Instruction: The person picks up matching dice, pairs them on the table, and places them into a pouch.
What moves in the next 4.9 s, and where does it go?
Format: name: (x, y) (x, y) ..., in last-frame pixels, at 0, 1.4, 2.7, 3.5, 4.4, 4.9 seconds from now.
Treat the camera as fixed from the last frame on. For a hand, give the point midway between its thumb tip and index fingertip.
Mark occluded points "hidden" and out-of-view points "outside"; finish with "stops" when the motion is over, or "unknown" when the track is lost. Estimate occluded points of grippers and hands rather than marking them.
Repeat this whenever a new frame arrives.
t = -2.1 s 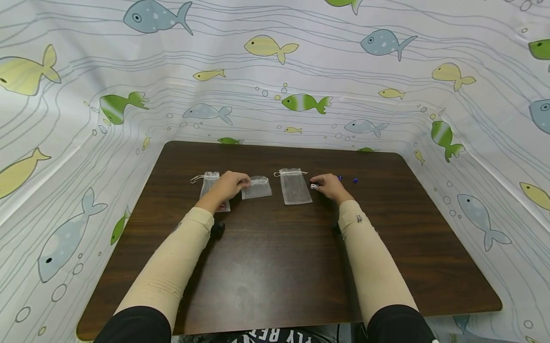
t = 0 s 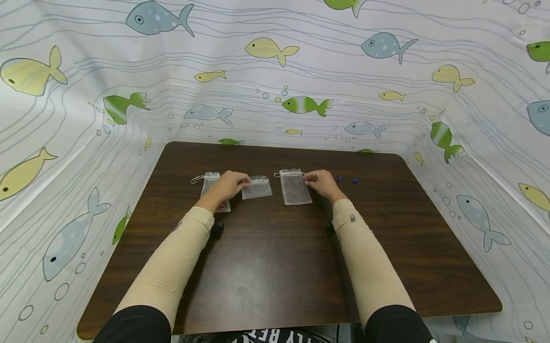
white die: (307, 183) (267, 171) (260, 187) stops
white die: hidden hidden hidden hidden (266, 173) (265, 190)
right hand: (301, 181) (259, 170) (308, 186) (305, 183) (259, 172) (256, 171)

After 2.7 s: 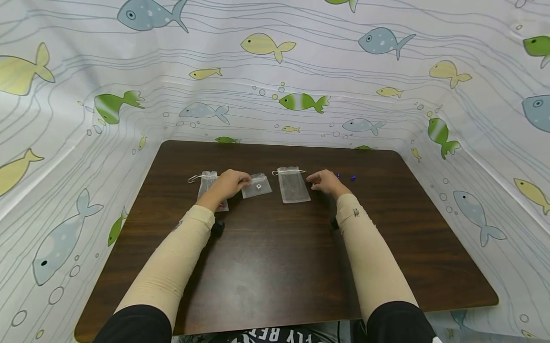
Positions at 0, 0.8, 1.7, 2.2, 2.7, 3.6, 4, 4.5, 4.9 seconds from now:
white die: (258, 186) (258, 187) (260, 187) (258, 189) (258, 190) (256, 195) (255, 204) stops
white die: hidden hidden (264, 171) (263, 189) (263, 190) (261, 196) (260, 204) stops
left hand: (245, 184) (245, 185) (248, 186) (248, 184) (247, 180) (248, 162) (244, 165) (238, 169) (235, 172)
right hand: (306, 184) (303, 181) (256, 170) (253, 170) (256, 176) (259, 170) (262, 175) stops

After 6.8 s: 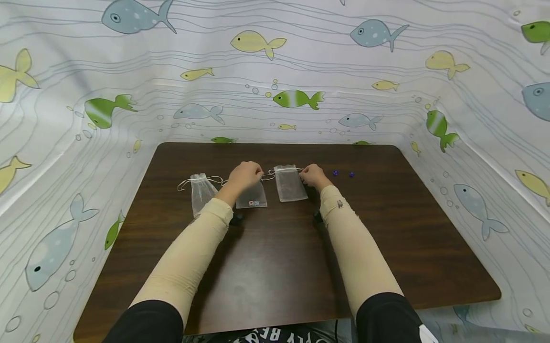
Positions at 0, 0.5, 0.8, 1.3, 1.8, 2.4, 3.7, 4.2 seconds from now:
sheer white drawstring pouch: (290, 184) (290, 184) (289, 184) (291, 183) (288, 173) (291, 176) (288, 181) (288, 181)
left hand: (257, 173) (269, 185) (269, 184) (274, 182) (276, 174) stops
right hand: (297, 173) (295, 178) (294, 179) (293, 182) (293, 171) (297, 181) (293, 187) (293, 188)

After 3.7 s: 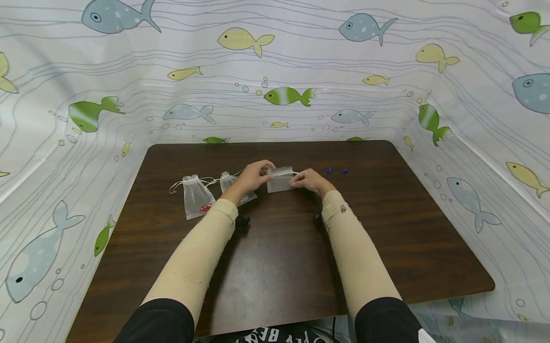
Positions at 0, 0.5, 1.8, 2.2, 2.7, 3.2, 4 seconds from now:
blue die: (329, 171) (329, 171) hidden hidden hidden hidden (303, 180)
left hand: (271, 173) (270, 177) (270, 183) (269, 183) stops
right hand: (286, 186) (286, 186) (320, 165) (322, 165) (321, 169) (320, 171) (297, 180)

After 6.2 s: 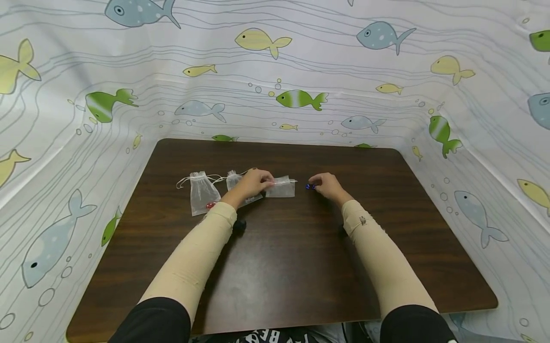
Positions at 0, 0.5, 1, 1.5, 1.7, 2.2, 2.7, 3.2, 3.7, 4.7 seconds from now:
blue die: (308, 187) (308, 187) (307, 186) (306, 186) (305, 186) (305, 186) (304, 186) (304, 185) (305, 181) (287, 170)
right hand: (309, 185) (306, 185) (302, 186) (300, 186) (300, 186) (301, 184) (297, 185) (296, 186) (296, 182) (279, 167)

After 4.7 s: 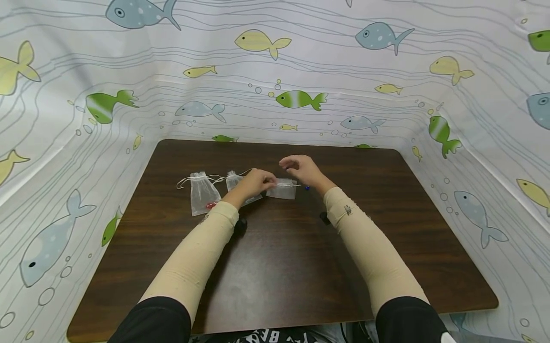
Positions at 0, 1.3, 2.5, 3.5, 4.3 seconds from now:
blue die: (286, 171) (286, 195) stops
blue die: (307, 188) (307, 186) hidden (283, 189) (285, 193)
left hand: (273, 186) (270, 186) (270, 186) (269, 184) (269, 167)
right hand: (279, 167) (301, 186) (284, 166) (280, 179) (286, 172)

